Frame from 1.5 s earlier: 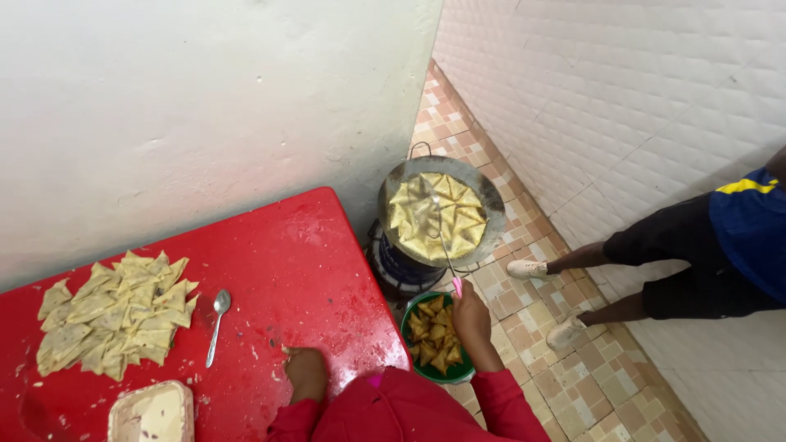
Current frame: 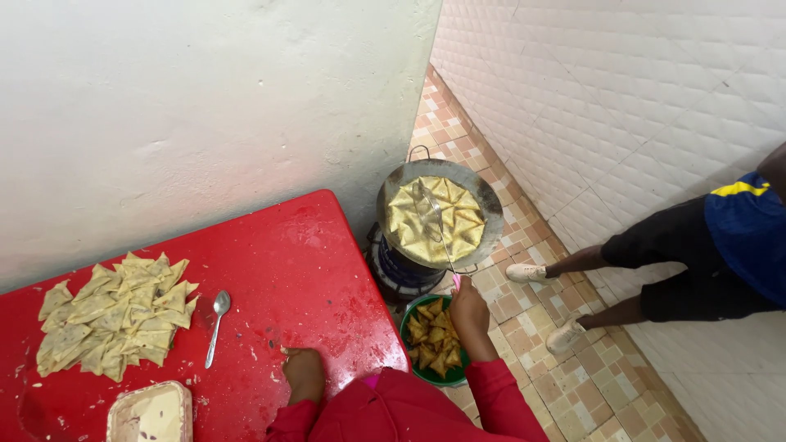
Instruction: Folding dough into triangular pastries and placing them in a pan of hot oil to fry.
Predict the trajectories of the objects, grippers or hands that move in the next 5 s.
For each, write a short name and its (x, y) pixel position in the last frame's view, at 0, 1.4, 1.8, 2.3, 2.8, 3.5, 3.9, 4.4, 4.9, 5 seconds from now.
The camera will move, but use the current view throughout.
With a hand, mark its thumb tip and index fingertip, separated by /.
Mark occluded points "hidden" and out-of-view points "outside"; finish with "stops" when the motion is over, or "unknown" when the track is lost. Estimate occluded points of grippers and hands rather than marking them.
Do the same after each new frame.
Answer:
wire skimmer with pink handle: (437, 228) (455, 217) (478, 224) (470, 240) (474, 241) (453, 240) (450, 246) (449, 242) (461, 242) (450, 244)
left hand: (302, 365)/(289, 349) (295, 367)/(295, 354) (298, 364)/(303, 362) (303, 364)/(290, 350) stops
right hand: (456, 290)/(462, 280) (465, 270)/(471, 257) (482, 287)/(489, 275) (490, 299)/(495, 285) (494, 303)/(498, 290) (481, 303)/(484, 289) (497, 308)/(498, 290) (492, 298)/(493, 279) (496, 301)/(499, 283) (492, 304)/(495, 286)

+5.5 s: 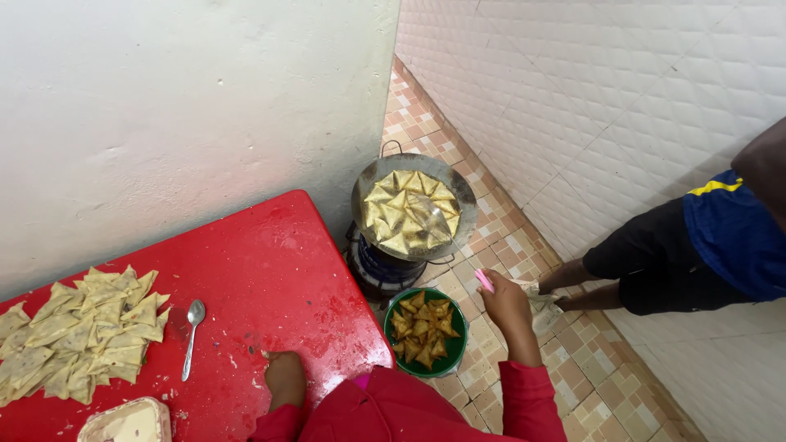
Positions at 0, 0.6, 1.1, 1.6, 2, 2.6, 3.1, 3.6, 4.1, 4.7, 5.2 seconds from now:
wire skimmer with pink handle: (442, 236) (424, 234) (447, 230) (450, 229) (463, 227) (449, 226) (430, 223) (420, 225) (416, 230) (422, 228) (425, 228)
right hand: (479, 288)/(483, 270) (463, 287)/(465, 268) (481, 288)/(484, 269) (473, 280)/(476, 263) (477, 279)/(482, 262) (460, 282)/(466, 265) (444, 279)/(450, 264) (438, 282)/(443, 268) (439, 287)/(441, 272) (449, 290)/(452, 273) (448, 288)/(452, 270)

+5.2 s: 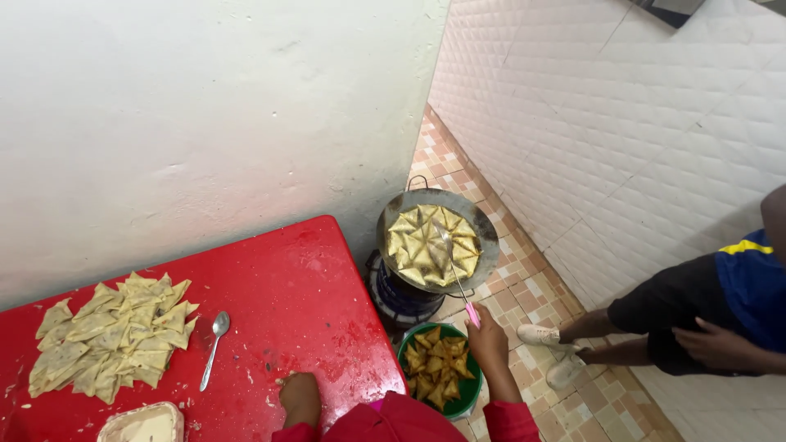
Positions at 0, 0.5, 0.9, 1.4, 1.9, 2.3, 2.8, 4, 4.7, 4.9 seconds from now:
wire skimmer with pink handle: (448, 259) (445, 248) (459, 252) (449, 239) (429, 231) (417, 247) (441, 260) (478, 261) (469, 260) (452, 258)
right hand: (468, 320)/(473, 303) (466, 305)/(470, 288) (474, 306)/(479, 290) (463, 288)/(467, 273) (444, 275)/(447, 262) (432, 297)/(436, 280) (452, 317)/(459, 301) (485, 320)/(490, 304) (480, 318)/(484, 303) (469, 317)/(473, 300)

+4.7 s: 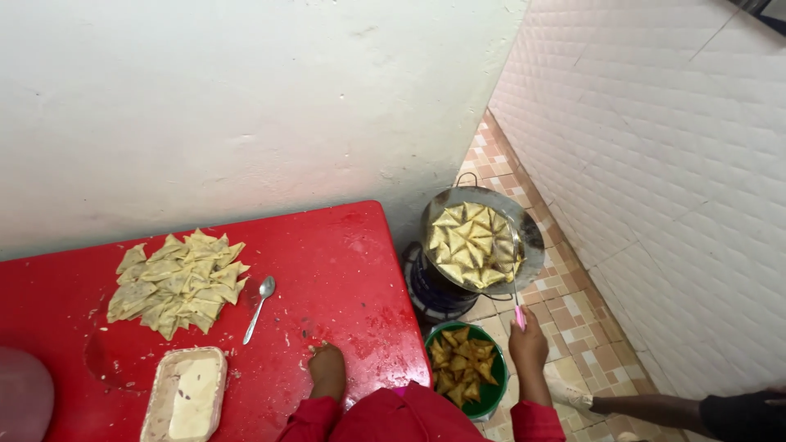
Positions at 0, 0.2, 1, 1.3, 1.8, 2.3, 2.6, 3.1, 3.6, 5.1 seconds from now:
wire skimmer with pink handle: (511, 260) (494, 256) (461, 256) (469, 251) (470, 260) (481, 260) (471, 263) (470, 261) (488, 259) (526, 217)
left hand: (323, 361)/(322, 338) (324, 363)/(322, 342) (328, 365)/(330, 362) (326, 366)/(324, 353) (326, 364)/(324, 353) (326, 365)/(324, 354) (326, 363)/(327, 363) (330, 369)/(330, 361) (326, 367)/(325, 360) (308, 383)/(313, 389)
right hand: (515, 320)/(521, 306) (504, 317)/(510, 301) (481, 319)/(485, 303) (483, 320)/(488, 303) (487, 323)/(491, 307) (493, 322)/(500, 308) (487, 327)/(492, 311) (488, 326)/(493, 310) (496, 322)/(502, 306) (512, 295)/(515, 299)

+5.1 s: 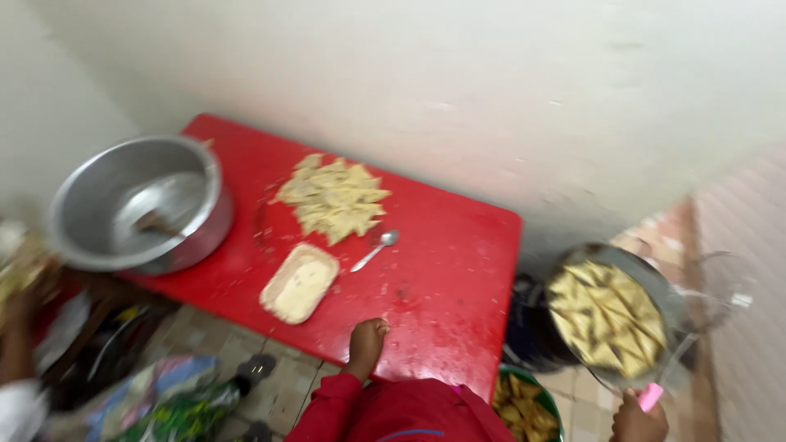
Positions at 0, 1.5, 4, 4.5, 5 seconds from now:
wire skimmer with pink handle: (703, 319) (457, 233) stops
small metal spoon: (377, 249) (377, 249) (559, 308) (705, 336) (649, 320)
left hand: (385, 330)/(386, 337) (280, 306)/(285, 309) (377, 310)/(371, 298) (438, 330)/(440, 331) (455, 317)/(477, 306)
right hand: (627, 387)/(629, 394) (381, 256)/(385, 272) (550, 343)/(545, 333) (738, 343)/(737, 339) (672, 326)/(667, 323)

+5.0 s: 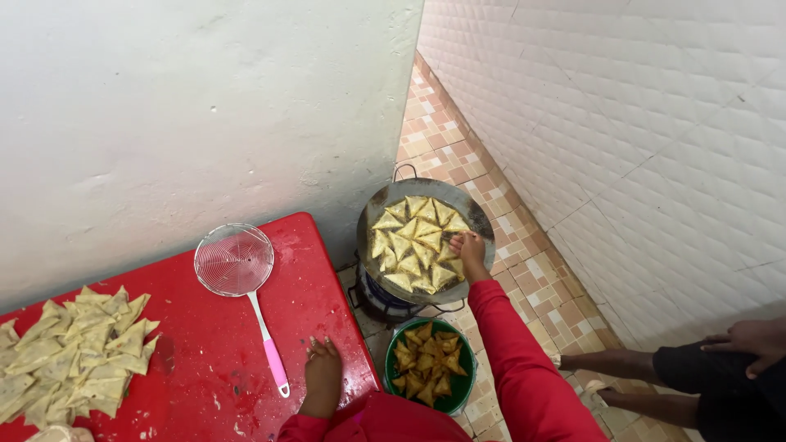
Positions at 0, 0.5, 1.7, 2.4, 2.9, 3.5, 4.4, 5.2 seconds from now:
small metal spoon: (450, 237) (471, 227) (470, 214) (425, 219) (438, 201) (424, 233) hidden hidden
triangular pastry: (457, 223) (464, 221) (444, 208) stops
triangular pastry: (458, 244) (458, 244) (460, 223) stops
triangular pastry: hidden (421, 209) (421, 209) (421, 209) (410, 196) (417, 203) stops
right hand: (464, 232)/(461, 230) (493, 229)/(487, 224) (488, 219)/(484, 213) (435, 216)/(429, 211) (455, 203)/(448, 198) (439, 223)/(434, 225) (423, 219)/(417, 222) (429, 213)/(425, 210)

